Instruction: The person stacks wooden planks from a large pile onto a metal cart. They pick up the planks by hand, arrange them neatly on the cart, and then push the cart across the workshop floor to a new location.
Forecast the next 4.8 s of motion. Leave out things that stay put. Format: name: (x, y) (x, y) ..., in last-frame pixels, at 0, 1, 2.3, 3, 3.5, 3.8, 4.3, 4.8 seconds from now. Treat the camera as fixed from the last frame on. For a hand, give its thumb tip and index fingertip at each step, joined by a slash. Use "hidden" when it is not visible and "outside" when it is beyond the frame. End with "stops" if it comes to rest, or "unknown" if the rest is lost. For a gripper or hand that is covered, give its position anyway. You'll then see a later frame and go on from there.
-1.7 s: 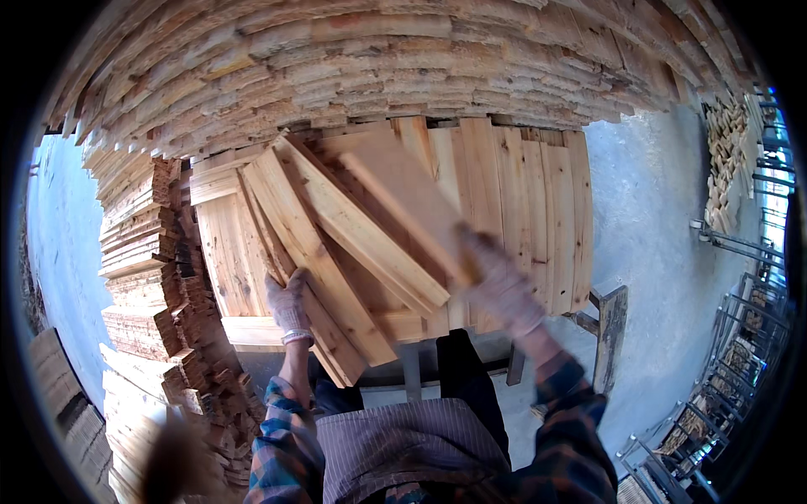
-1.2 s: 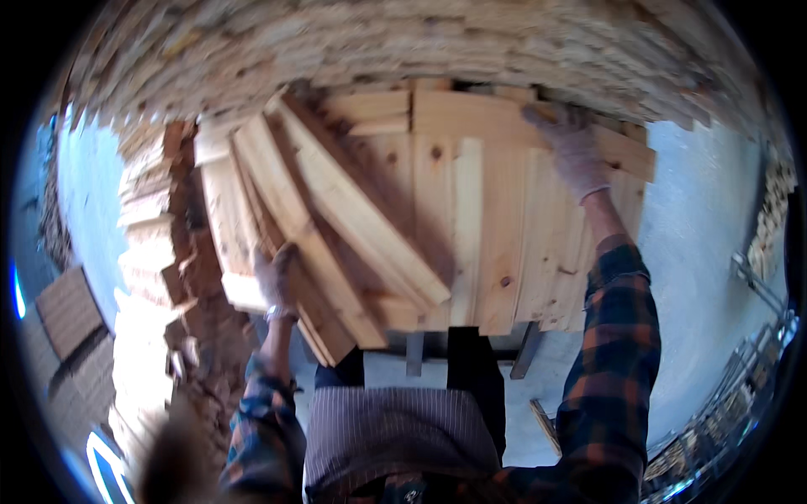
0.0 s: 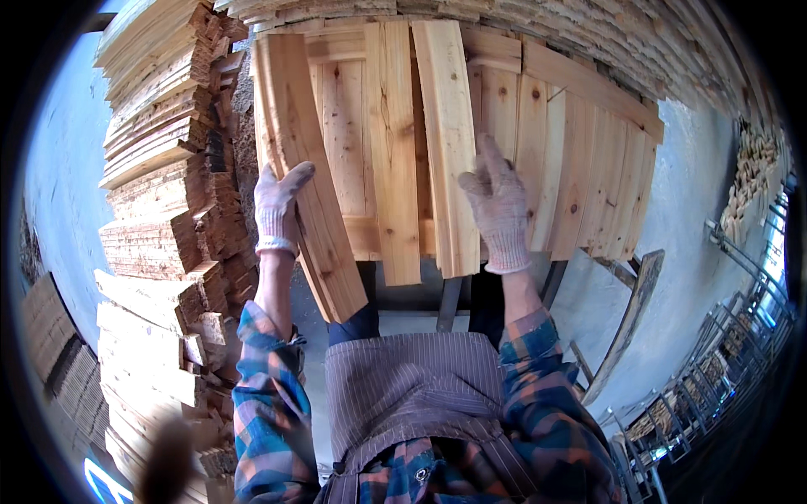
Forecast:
tan wooden plank: (448, 145) (581, 230) (587, 241) stops
pair of wide knotty planks: (306, 176) (464, 189) (377, 150) (380, 152) (324, 145) (311, 135) (311, 138) (320, 136)
light wooden plank: (393, 151) (393, 151) (393, 151) (393, 151) (368, 136) (348, 130) (349, 122) (349, 122)
bunch of narrow pale planks: hidden hidden (472, 138) (511, 147) (429, 138) (411, 126) (436, 128) (420, 111)
left hand: (314, 163)/(302, 159) (464, 190)/(451, 171) (346, 141)/(326, 128) (356, 168)/(336, 150) (298, 159)/(279, 152) (281, 137)/(266, 132) (270, 148)/(269, 145) (277, 149)/(263, 144)
right hand: (454, 184)/(476, 142) (592, 247)/(589, 216) (461, 181)/(500, 125) (495, 179)/(538, 139) (423, 171)/(455, 127) (403, 154)/(445, 112) (434, 154)/(457, 115) (302, 114)/(313, 70)

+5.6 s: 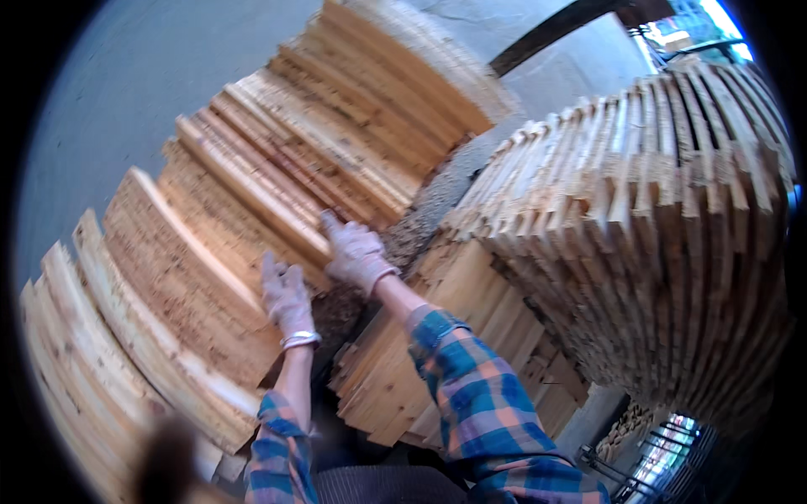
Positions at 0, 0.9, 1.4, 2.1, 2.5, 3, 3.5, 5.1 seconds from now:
reddish wooden plank: hidden hidden hidden (516, 406) (504, 395) (488, 390) (479, 390) hidden
pinkish knotty wooden plank: (252, 183) (345, 287) (468, 397) (508, 397) (521, 400) (502, 393) (538, 384) (500, 387)
left hand: (297, 268)/(276, 257) (325, 351)/(333, 330) (440, 449)/(434, 425) (491, 420)/(488, 401) (467, 412)/(463, 391) (452, 405)/(449, 385) (448, 402)/(446, 382) (367, 436)/(356, 429)
right hand: (339, 261)/(335, 213) (348, 348)/(358, 295) (475, 470)/(460, 435) (504, 432)/(505, 420) (511, 430)/(511, 418) (495, 426)/(497, 416) (513, 430)/(537, 411) (482, 421)/(495, 395)

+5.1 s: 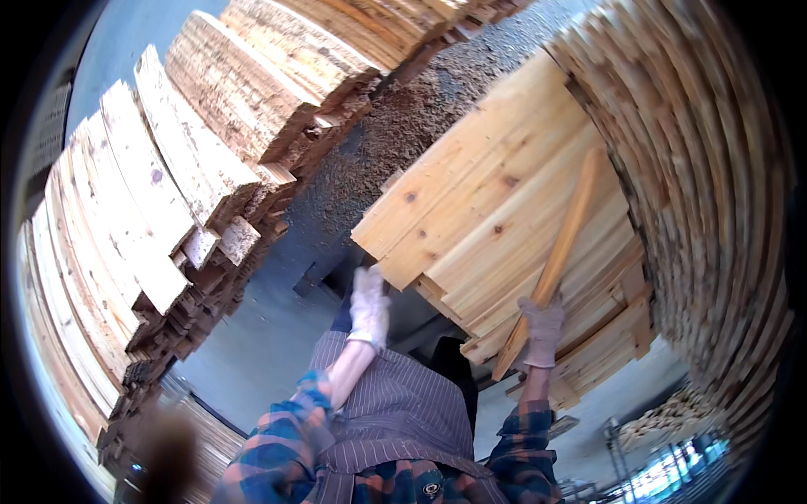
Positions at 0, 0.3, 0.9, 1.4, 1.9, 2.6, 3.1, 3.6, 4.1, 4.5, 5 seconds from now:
pair of wide knotty planks: (460, 170) (459, 176) (462, 165) (464, 165) (449, 158) (479, 162) (481, 154) stops
pinkish knotty wooden plank: (555, 265) (559, 259) (587, 300) (587, 336) (588, 339) (580, 329) (493, 270) (395, 287) (441, 275) (431, 280) (421, 271)
yellowish wooden plank: (591, 347) (591, 347) (591, 347) (591, 347) (591, 347) (591, 347) (591, 347) (591, 347) (591, 347) (591, 347) (599, 285)
left hand: (378, 276)/(372, 266) (404, 250)/(390, 253) (357, 221)/(328, 196) (458, 178)/(436, 150) (462, 168)/(437, 149) (457, 142)/(433, 136) (423, 301)/(408, 258) (394, 289)/(393, 278) (416, 293)/(395, 263) (469, 238)/(471, 207) (466, 238)/(466, 204)
right hand: (521, 302)/(547, 275) (513, 297)/(559, 265) (550, 319)/(587, 301) (557, 332)/(575, 331) (556, 334)/(568, 339) (546, 328)/(569, 325) (482, 358)/(497, 327) (432, 346)/(450, 306) (459, 317)/(460, 293) (539, 331)/(574, 322) (564, 334)/(596, 314)

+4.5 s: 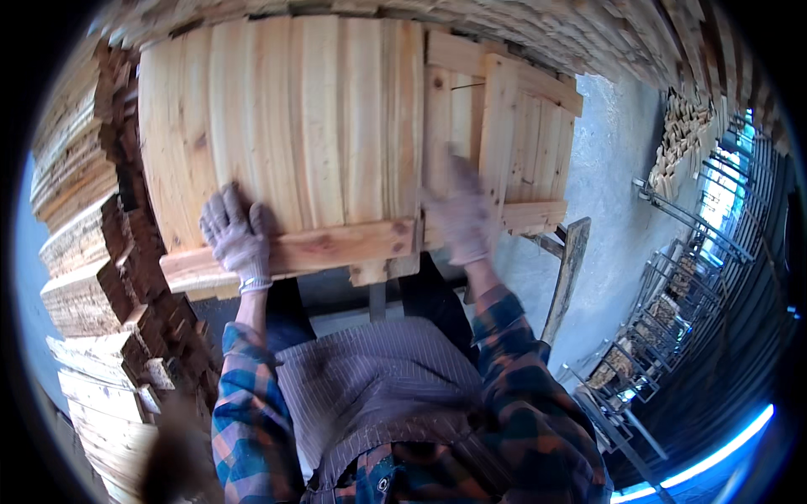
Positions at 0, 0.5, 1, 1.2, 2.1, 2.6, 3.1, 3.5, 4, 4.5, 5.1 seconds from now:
yellowish wooden plank: (497, 145) (404, 102) (276, 70) (286, 51) (256, 50) stops
bundle of rough-edged planks: hidden hidden hidden hidden (72, 175) (72, 175) (74, 167) (75, 163) (62, 198) (62, 202) (81, 199)
left hand: (255, 205)/(226, 187) (254, 207)/(223, 189) (267, 211)/(232, 191) (275, 254)/(243, 237) (308, 293)/(306, 277) (88, 176)/(92, 169) (81, 188)/(94, 167) (75, 172)/(96, 171) (60, 248)/(64, 235) (71, 236)/(72, 226) (94, 228)/(98, 212)
right hand: (413, 201)/(438, 158) (436, 180)/(449, 128) (289, 80)/(263, 58) (292, 68)/(271, 47) (376, 151)/(384, 108) (111, 78)/(128, 60) (99, 106)/(101, 90) (82, 125)/(100, 86) (46, 218)/(51, 178) (48, 224)/(44, 184) (64, 178)/(85, 174)

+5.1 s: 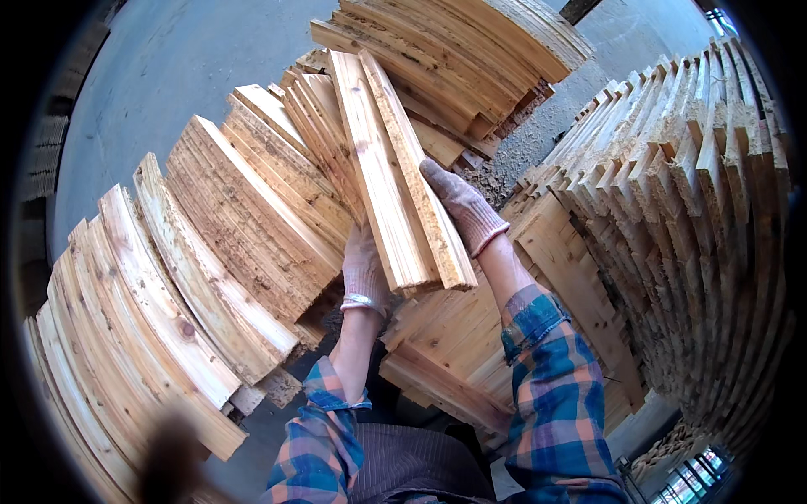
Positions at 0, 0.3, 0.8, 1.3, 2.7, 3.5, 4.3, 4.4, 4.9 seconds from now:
bundle of rough-edged planks: (378, 170) (424, 260) (408, 297) (572, 421) (574, 419) (572, 408) (579, 415) (577, 415) (569, 402)
left hand: (374, 223)/(383, 211) (368, 295)/(388, 284) (395, 394)/(351, 336) (539, 464)/(537, 442) (582, 439)/(599, 426) (566, 427)/(587, 410) (580, 421)/(589, 399) (585, 420)/(592, 398) (572, 406)/(585, 391)
right hand: (434, 165)/(418, 174) (474, 224)/(442, 227) (473, 354)/(457, 309) (590, 464)/(582, 432) (596, 438)/(592, 434) (592, 432)/(588, 424) (599, 439)/(597, 433) stops

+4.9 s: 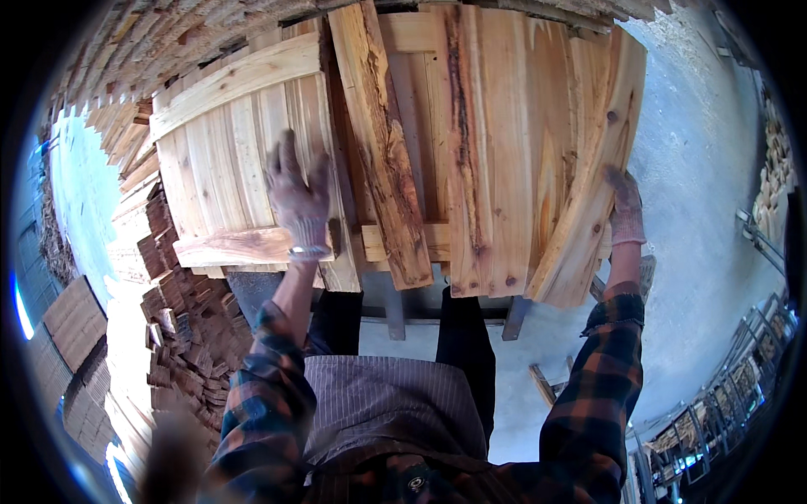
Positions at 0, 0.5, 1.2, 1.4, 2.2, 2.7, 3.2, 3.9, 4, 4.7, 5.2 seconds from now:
bundle of rough-edged planks: (498, 151) (446, 150) (457, 149) (466, 146) (455, 149) (464, 154) stops
wooden plank with dark knot: (595, 170) (546, 155) (581, 136) (614, 152) (597, 152) (480, 310) (459, 310) (527, 253) (521, 211) (580, 201) (447, 247)
left hand: (333, 159)/(291, 132) (351, 158)/(298, 132) (416, 127)/(376, 87) (410, 129)/(369, 91) (417, 122)/(380, 83) (300, 197)/(279, 172) (302, 199)/(279, 174) (305, 202)/(282, 176) (302, 201)/(281, 177) (303, 202)/(282, 179) (307, 219)/(281, 184)
right hand: (606, 169)/(603, 163) (554, 164)/(571, 154) (567, 188)/(605, 144) (595, 181)/(620, 150) (525, 175)/(564, 137) (505, 307)/(524, 296) (472, 300)/(502, 291) (483, 280)/(543, 247) (491, 264)/(557, 214) (568, 237)/(589, 180) (465, 256)/(435, 237)

